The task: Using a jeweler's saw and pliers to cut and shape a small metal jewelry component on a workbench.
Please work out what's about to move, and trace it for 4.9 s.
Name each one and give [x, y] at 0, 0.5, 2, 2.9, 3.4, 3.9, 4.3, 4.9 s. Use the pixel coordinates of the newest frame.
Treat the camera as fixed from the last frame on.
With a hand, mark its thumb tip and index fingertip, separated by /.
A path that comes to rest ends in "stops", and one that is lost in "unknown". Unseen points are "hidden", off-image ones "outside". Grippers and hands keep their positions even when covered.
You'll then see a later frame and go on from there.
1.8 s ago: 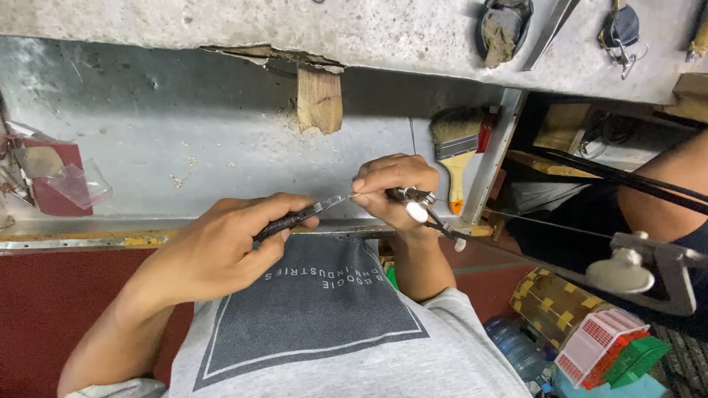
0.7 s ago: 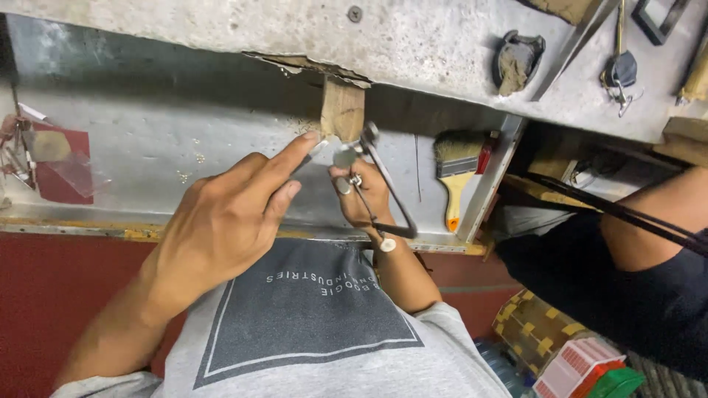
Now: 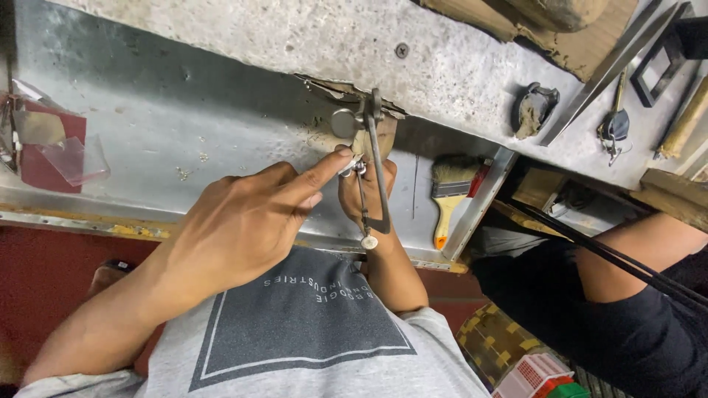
jeweler's saw with black handle: [374, 168] [370, 167] [563, 208] [536, 208] [533, 207] [539, 206] [536, 210] [365, 161]
right hand: [350, 154]/[357, 133] [348, 159]/[343, 145] [486, 203]/[461, 194] [462, 215]/[436, 214] [460, 213]/[432, 213] [472, 198]/[444, 203] [472, 188]/[447, 192] [345, 161]/[350, 180]

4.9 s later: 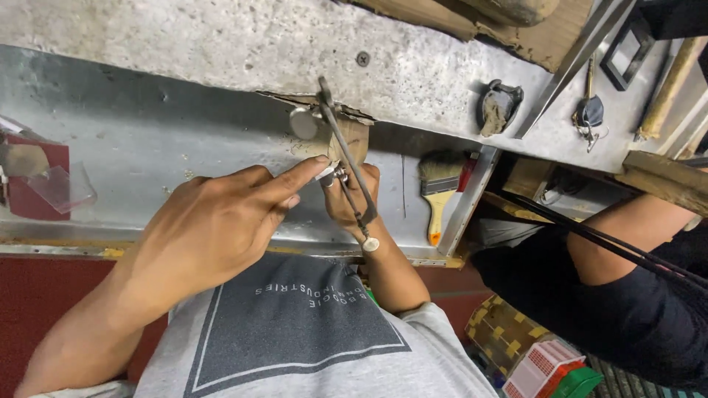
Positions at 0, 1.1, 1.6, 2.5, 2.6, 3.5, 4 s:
jeweler's saw with black handle: [350, 166] [334, 177] [334, 176] [329, 184] [341, 184] [338, 188] [354, 192]
right hand: [329, 167]/[336, 186] [338, 178]/[346, 189] [340, 171]/[328, 167] [342, 175]/[348, 188] [347, 188]/[343, 192] [343, 168]/[348, 192] [337, 174]/[345, 197]

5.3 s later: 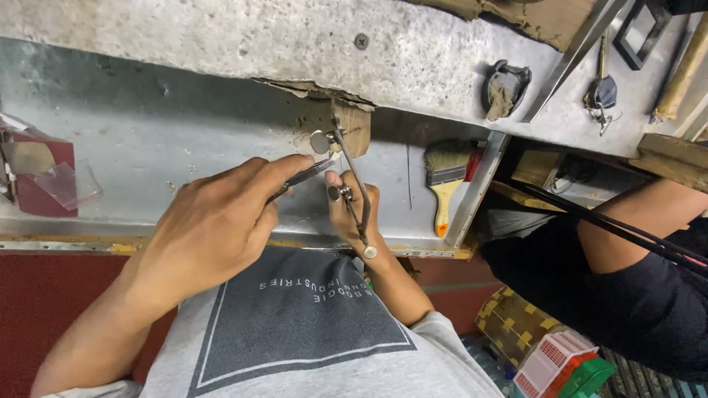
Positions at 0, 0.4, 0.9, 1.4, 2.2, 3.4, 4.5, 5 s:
jeweler's saw with black handle: [353, 182] [349, 178] [346, 181] [348, 179] [366, 161] [354, 185] [328, 176] [336, 170]
pliers with red handles: [294, 180] [307, 180] [302, 180] [310, 178] [312, 175] [313, 176] [316, 168] [309, 171]
tiny metal jewelry piece: [336, 156] [337, 157] [331, 154] [334, 155] [340, 152] hidden [340, 148] [337, 170]
left hand: [266, 204]/[304, 157] [280, 204]/[315, 157] [276, 208]/[307, 157] [291, 204]/[318, 151] stops
right hand: [330, 179]/[346, 202] [330, 177]/[345, 201] [329, 177]/[340, 196] [332, 181]/[341, 196] [347, 164]/[343, 155] [353, 174]/[349, 184] [334, 150]/[355, 172] [342, 165]/[347, 172]

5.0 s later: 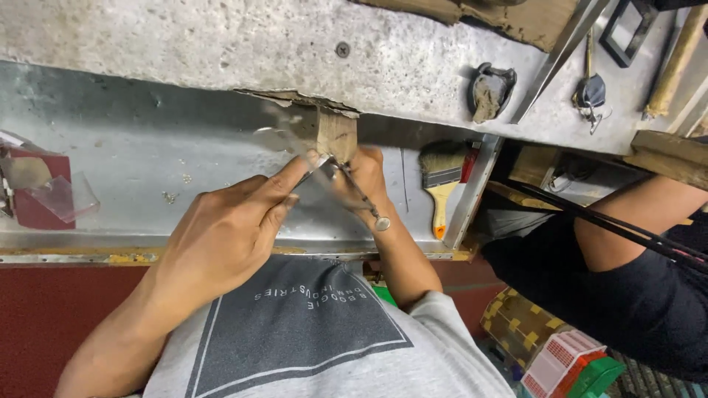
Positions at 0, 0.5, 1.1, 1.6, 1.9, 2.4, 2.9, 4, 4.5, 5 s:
jeweler's saw with black handle: [332, 177] [434, 219] [490, 272] [470, 225] [427, 222] [404, 247] [393, 254] [394, 241] [394, 246] [393, 233]
pliers with red handles: [302, 180] [306, 209] [315, 216] [305, 207] [289, 214] [348, 269] [356, 265] [373, 249] stops
tiny metal jewelry piece: [331, 178] [330, 197] [343, 207] [340, 187] [332, 186] [393, 250] [393, 242] [403, 209] [409, 214] [412, 225]
left hand: [283, 209]/[309, 157] [265, 238]/[305, 190] [281, 245]/[317, 200] [295, 233]/[319, 182] [304, 231]/[304, 211] [362, 277]/[364, 261] [383, 278]/[384, 269] [404, 270]/[398, 259] [408, 273]/[399, 266] [407, 277]/[400, 266]
right hand: [338, 172]/[343, 179] [329, 193]/[331, 190] [337, 214]/[336, 198] [345, 202]/[343, 189] [349, 275]/[358, 273] [400, 326]/[390, 343] [423, 321]/[366, 324] [433, 303]/[428, 278] [425, 295]/[426, 273] [419, 294]/[414, 267]

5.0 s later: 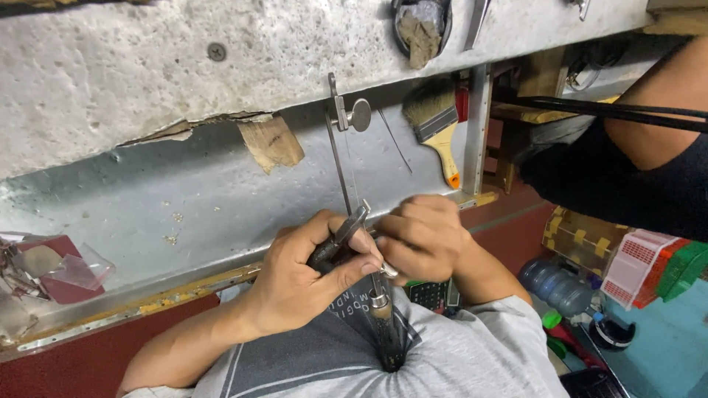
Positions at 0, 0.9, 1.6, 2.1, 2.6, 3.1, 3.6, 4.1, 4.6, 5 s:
jeweler's saw with black handle: [354, 216] [355, 214] [358, 230] [358, 230] [358, 230] [385, 193] [311, 165] [334, 171] [337, 165] [338, 173]
pliers with red handles: [335, 243] [333, 248] [247, 222] [246, 210] [247, 208] [246, 215] [248, 209] [257, 193] [256, 191] [259, 187]
tiny metal jewelry piece: [366, 203] [358, 211] [277, 179] [267, 170] [269, 169] [267, 174] [261, 175] [268, 168] [266, 166] hidden
left hand: [375, 261]/[365, 251] [373, 263]/[362, 249] [262, 235]/[255, 185] [252, 224]/[251, 172] [254, 224]/[250, 175] [253, 228]/[246, 183] [248, 232]/[244, 184] [253, 234]/[246, 180] [250, 232]/[243, 178] [248, 229]/[249, 178]
right hand: [392, 276]/[384, 246] [387, 267]/[392, 267] outside/[588, 388] outside/[572, 381] [437, 346]/[432, 293] [361, 261]/[352, 239] [293, 182]/[302, 178] [290, 169]/[296, 170] [305, 174]/[317, 177] [307, 171]/[309, 171]

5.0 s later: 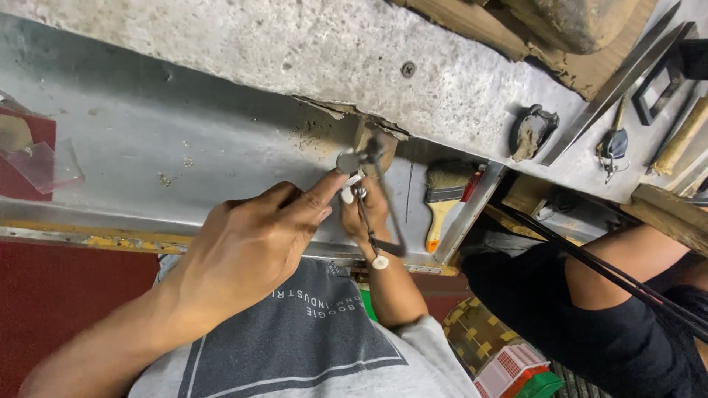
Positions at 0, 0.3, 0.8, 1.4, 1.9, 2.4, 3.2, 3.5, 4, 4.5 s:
jeweler's saw with black handle: [374, 201] [370, 211] [366, 214] [366, 185] [362, 182] [351, 191] [498, 255] [466, 279] [438, 290] [418, 280]
pliers with red handles: [343, 188] [336, 186] [344, 187] [345, 190] [347, 191] [353, 187] [314, 193] [271, 174] [317, 264] [333, 270]
left hand: [308, 220]/[342, 176] [313, 221]/[336, 173] [315, 219]/[338, 174] [307, 217]/[340, 171] [309, 216]/[338, 172] [311, 215]/[340, 171] [279, 204]/[294, 157] [242, 182]/[257, 151] [352, 246]/[350, 239] [486, 227]/[463, 234]
right hand: [350, 187]/[346, 187] [352, 203]/[348, 207] [352, 208]/[349, 207] [351, 179]/[350, 189] [345, 170]/[341, 170] [346, 188]/[345, 181] [398, 285]/[393, 286] [403, 332]/[401, 348] [413, 352]/[392, 355] [426, 343]/[381, 340]

